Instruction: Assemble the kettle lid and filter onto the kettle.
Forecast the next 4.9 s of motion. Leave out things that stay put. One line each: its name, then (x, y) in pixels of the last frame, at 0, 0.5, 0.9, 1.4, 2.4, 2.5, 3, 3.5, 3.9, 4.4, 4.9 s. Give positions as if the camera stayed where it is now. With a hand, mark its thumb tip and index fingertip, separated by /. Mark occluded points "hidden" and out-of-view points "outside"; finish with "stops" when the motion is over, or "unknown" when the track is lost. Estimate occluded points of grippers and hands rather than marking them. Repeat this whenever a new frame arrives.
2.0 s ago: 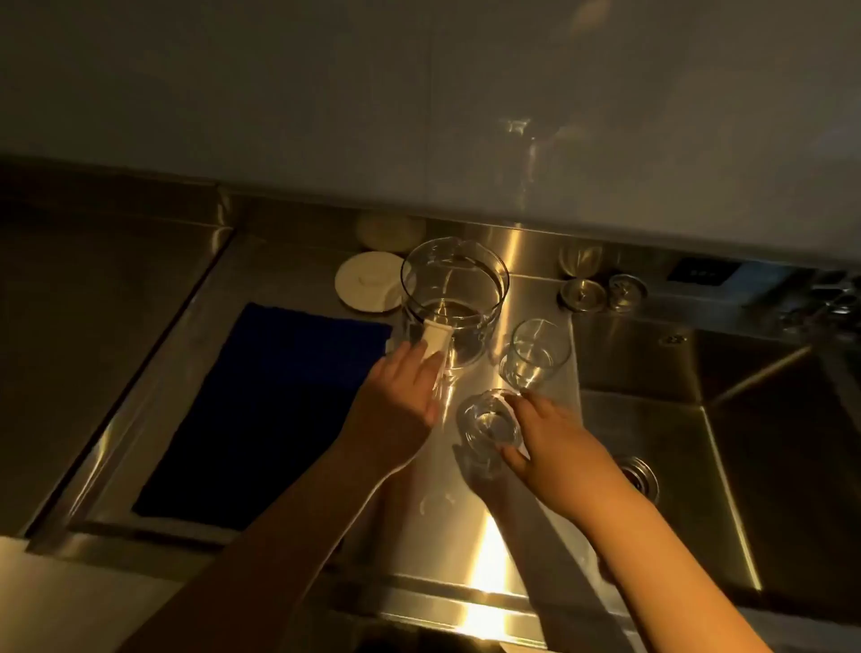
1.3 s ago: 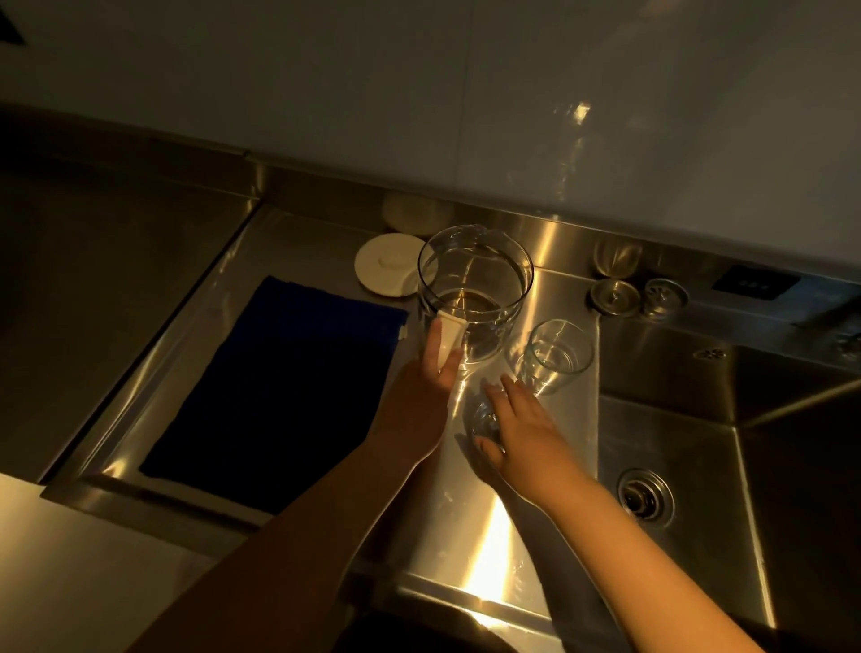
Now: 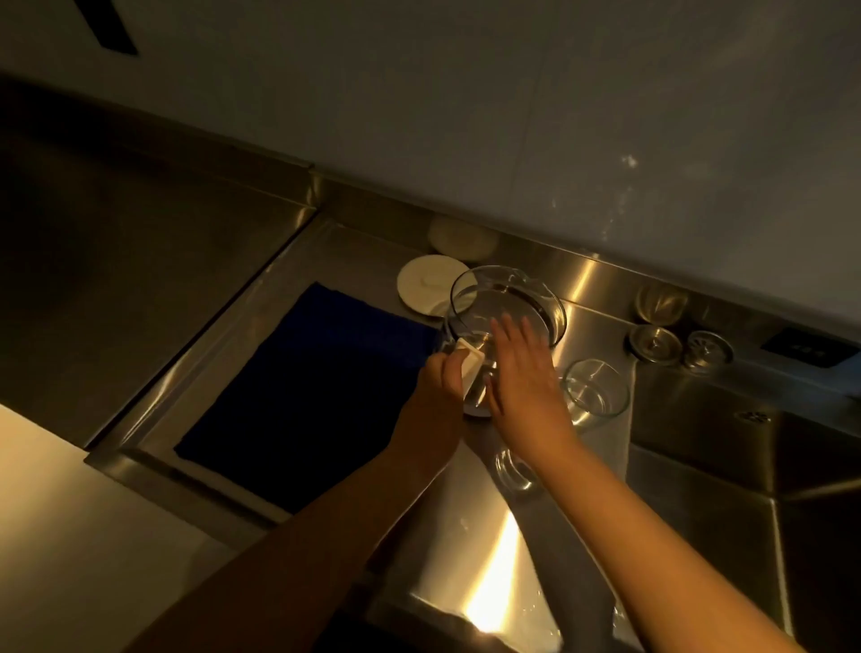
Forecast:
glass kettle with white base and handle: (500, 337) (469, 321) (414, 275) (362, 282) (305, 371) (290, 378) (238, 374) (252, 352) (253, 331) (277, 321) (275, 319)
left hand: (471, 406)/(464, 363) (430, 399)/(431, 334) (364, 340)/(349, 288) (346, 312)/(350, 268) (320, 318)/(332, 254) (315, 319)/(334, 260) (275, 306)/(301, 269) (256, 274)/(286, 244) (257, 262)/(299, 240) (302, 291)/(337, 275) (313, 294)/(336, 252)
right hand: (487, 378)/(494, 323) (464, 361)/(449, 331) (415, 323)/(398, 292) (393, 315)/(393, 256) (348, 300)/(325, 270) (334, 312)/(328, 272) (260, 305)/(285, 273) (302, 330)/(298, 267) (318, 322)/(302, 266) (332, 338)/(317, 287) (347, 347)/(326, 290)

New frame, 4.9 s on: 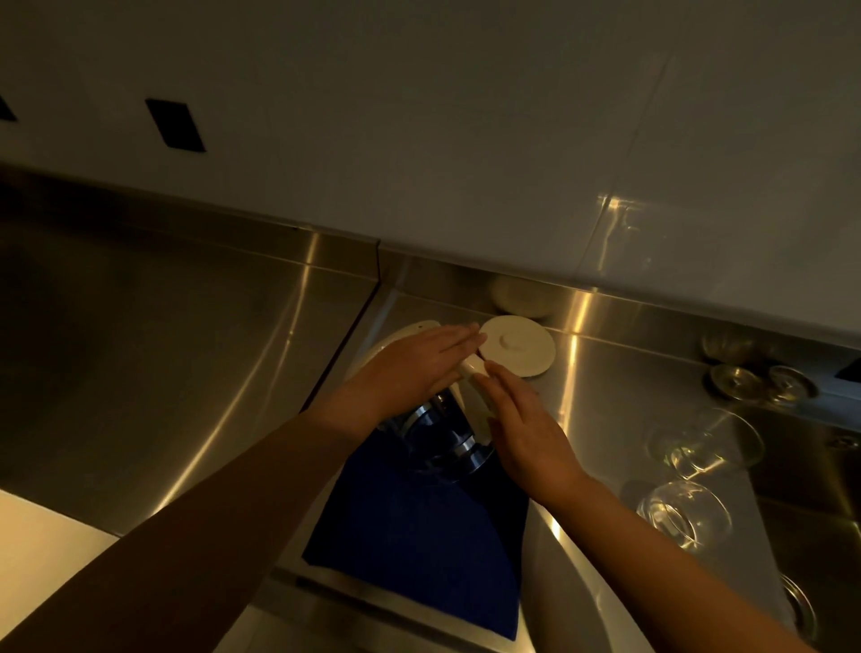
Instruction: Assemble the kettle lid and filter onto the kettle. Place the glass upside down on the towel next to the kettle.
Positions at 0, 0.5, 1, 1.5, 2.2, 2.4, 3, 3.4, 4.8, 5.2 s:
glass kettle with white base and handle: (430, 404) (433, 411) (454, 428) (465, 438) (466, 437) (467, 436) (461, 388) (457, 376) stops
left hand: (458, 374)/(482, 331) (466, 404)/(458, 334) (487, 451)/(478, 374) (479, 475)/(476, 386) (459, 484)/(463, 384) (461, 482)/(467, 388) (458, 426)/(464, 347) (456, 412)/(460, 341) (634, 433)/(627, 370) (744, 451)/(732, 393)
right hand: (494, 424)/(483, 370) (465, 415)/(464, 363) (494, 459)/(484, 408) (508, 467)/(486, 416) (460, 478)/(477, 403) (458, 476)/(474, 408) (455, 419)/(466, 356) (456, 405)/(463, 348) (654, 486)/(658, 428) (747, 473)/(744, 423)

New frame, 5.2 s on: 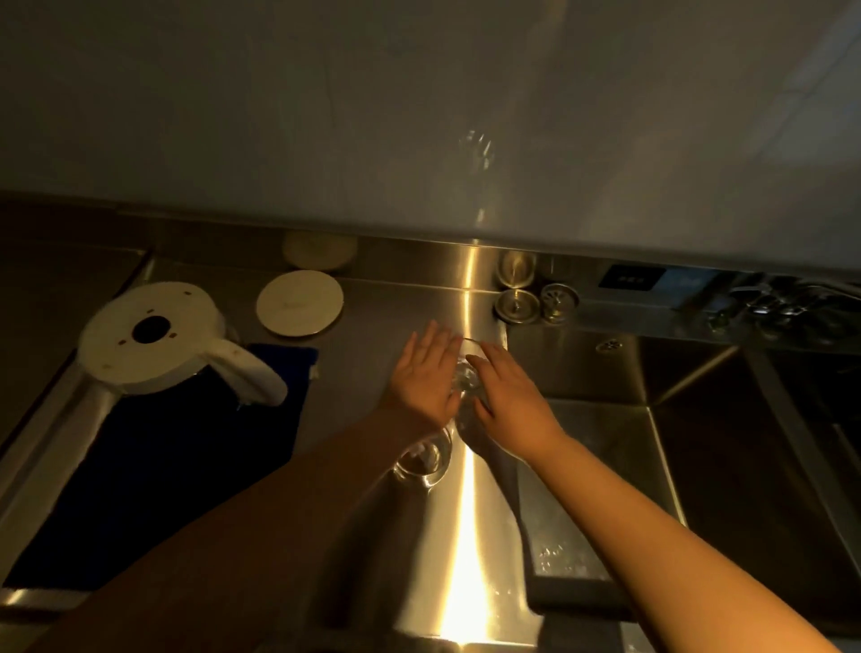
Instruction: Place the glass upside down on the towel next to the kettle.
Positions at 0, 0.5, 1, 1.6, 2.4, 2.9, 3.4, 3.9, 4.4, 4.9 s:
clear drinking glass: (465, 370) (476, 375) (464, 363) (313, 408) (176, 505) (179, 517) (133, 535) (151, 529) (174, 519) (155, 522)
left hand: (463, 378)/(455, 323) (484, 383)/(478, 326) (479, 391)/(470, 335) (318, 425)/(313, 347) (167, 529)/(168, 433) (174, 536)/(179, 443) (104, 564)/(123, 487) (125, 545)/(129, 465) (132, 556)/(155, 482) (152, 527)/(151, 456)
right hand: (473, 398)/(472, 350) (486, 398)/(476, 361) (475, 381)/(463, 343) (319, 425)/(294, 368) (163, 529)/(169, 507) (163, 546)/(167, 532) (132, 579)/(73, 533) (167, 560)/(132, 500) (178, 558)/(162, 492) (137, 548)/(125, 494)

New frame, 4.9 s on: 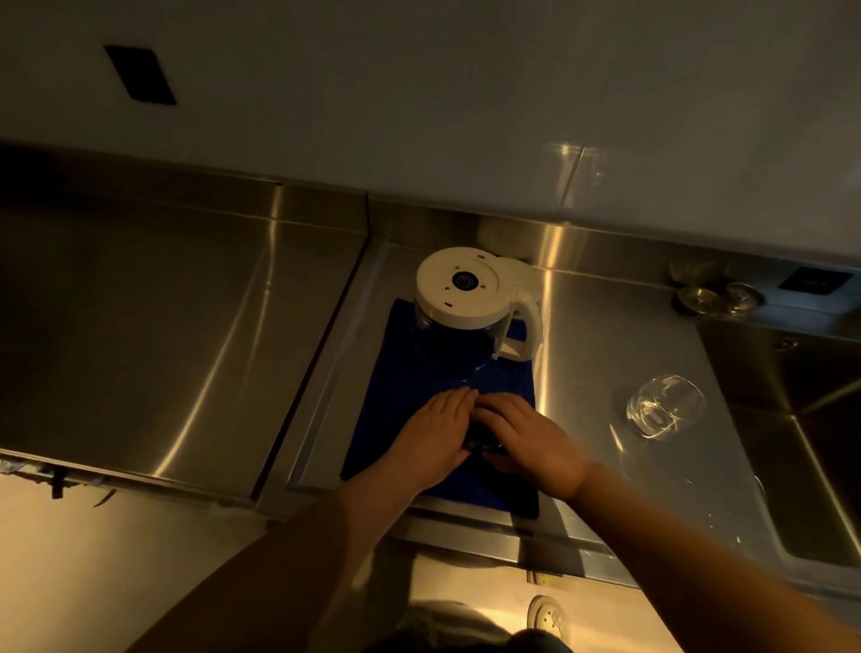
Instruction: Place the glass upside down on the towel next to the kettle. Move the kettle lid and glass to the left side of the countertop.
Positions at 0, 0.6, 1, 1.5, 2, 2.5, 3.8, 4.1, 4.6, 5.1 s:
round white kettle lid: (519, 281) (519, 281) (519, 281) (519, 281) (519, 281) (519, 281) (552, 284) (599, 313) (619, 390) (438, 442)
clear drinking glass: (478, 434) (470, 418) (465, 409) (459, 397) stops
short rounded clear glass: (665, 407) (665, 407) (665, 407) (665, 407) (640, 372) (611, 341) (625, 348) (652, 378) (671, 448) (533, 466)
left hand: (476, 437)/(477, 379) (463, 406)/(456, 357) (510, 398)/(506, 355) (646, 379)/(652, 339) (611, 364)/(606, 334) (548, 290)/(536, 269) (558, 291)/(551, 270) (590, 328)/(601, 293) (611, 390)/(622, 365) (427, 453)/(445, 395)
right hand: (483, 448)/(473, 404) (477, 447)/(458, 391) (528, 429)/(515, 379) (655, 405)/(658, 372) (639, 380)/(635, 346) (605, 353)/(611, 311) (612, 361)/(618, 323) (648, 385)/(646, 352) (674, 463)/(667, 418) (506, 500)/(519, 429)

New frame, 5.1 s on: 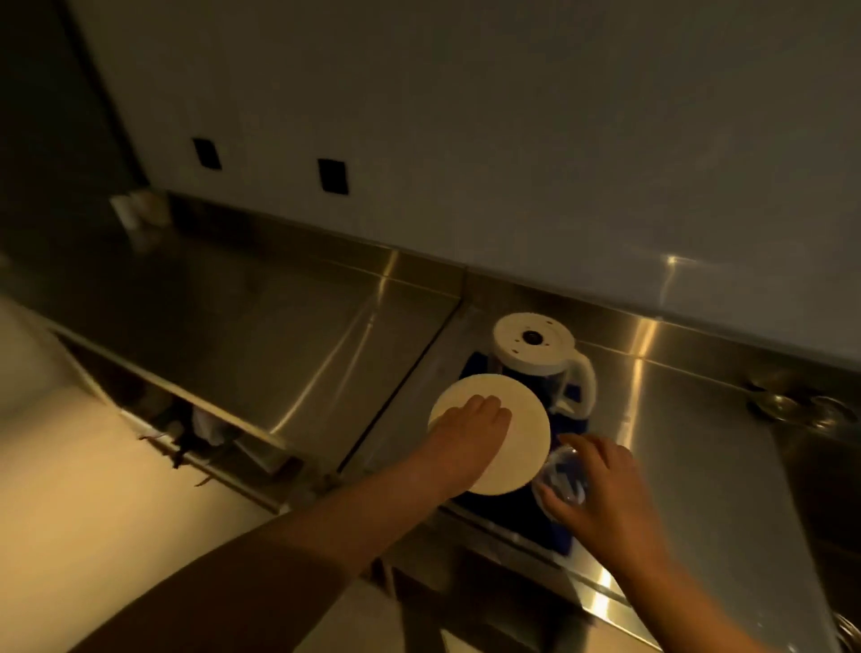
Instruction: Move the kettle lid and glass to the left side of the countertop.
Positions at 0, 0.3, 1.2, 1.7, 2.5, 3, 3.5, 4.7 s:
round white kettle lid: (490, 434) (343, 424) (170, 359) (34, 329) (1, 261) (8, 247) (15, 250) (40, 253)
short rounded clear glass: (564, 478) (416, 446) (234, 347) (115, 320) (60, 256) (56, 237) (65, 236) (106, 244)
left hand: (480, 444)/(501, 404) (343, 430)/(357, 391) (179, 372)/(177, 335) (43, 346)/(47, 310) (5, 272)/(15, 253) (12, 257)/(29, 241) (23, 260)/(39, 249) (51, 265)/(67, 255)
right hand: (536, 492)/(555, 440) (393, 470)/(406, 424) (219, 366)/(218, 336) (96, 338)/(102, 308) (38, 262)/(48, 244) (36, 239)/(50, 222) (45, 237)/(61, 223) (85, 245)/(104, 230)

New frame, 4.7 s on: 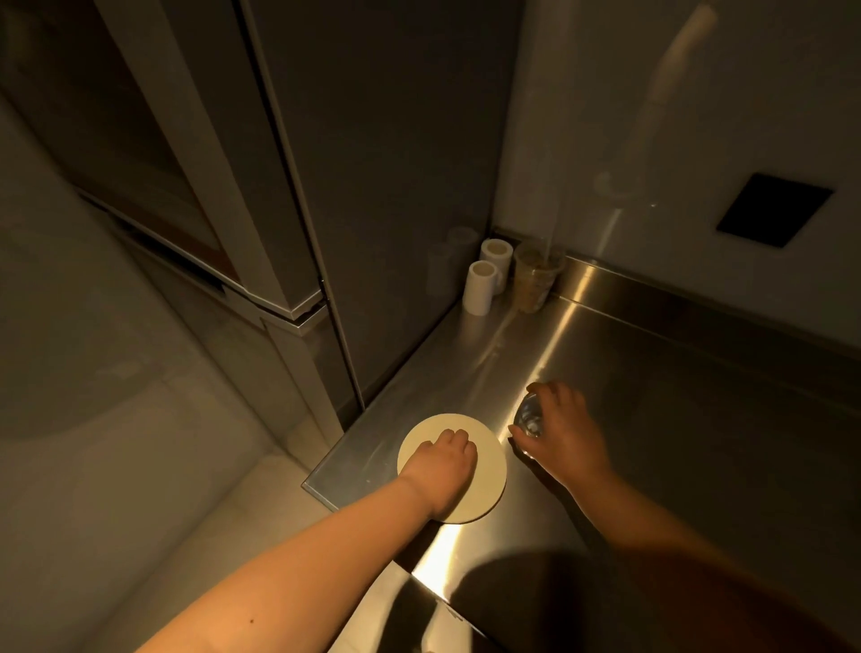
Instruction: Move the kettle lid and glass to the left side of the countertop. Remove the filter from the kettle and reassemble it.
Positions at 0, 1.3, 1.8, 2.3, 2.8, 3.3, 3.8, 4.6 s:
round white kettle lid: (452, 467) (467, 488) hidden hidden hidden hidden hidden hidden
short rounded clear glass: (533, 415) (543, 435) (543, 435) hidden hidden hidden hidden hidden
left hand: (451, 472)/(464, 438) outside/(649, 640) outside outside outside unknown
right hand: (509, 428)/(530, 385) outside outside outside outside unknown

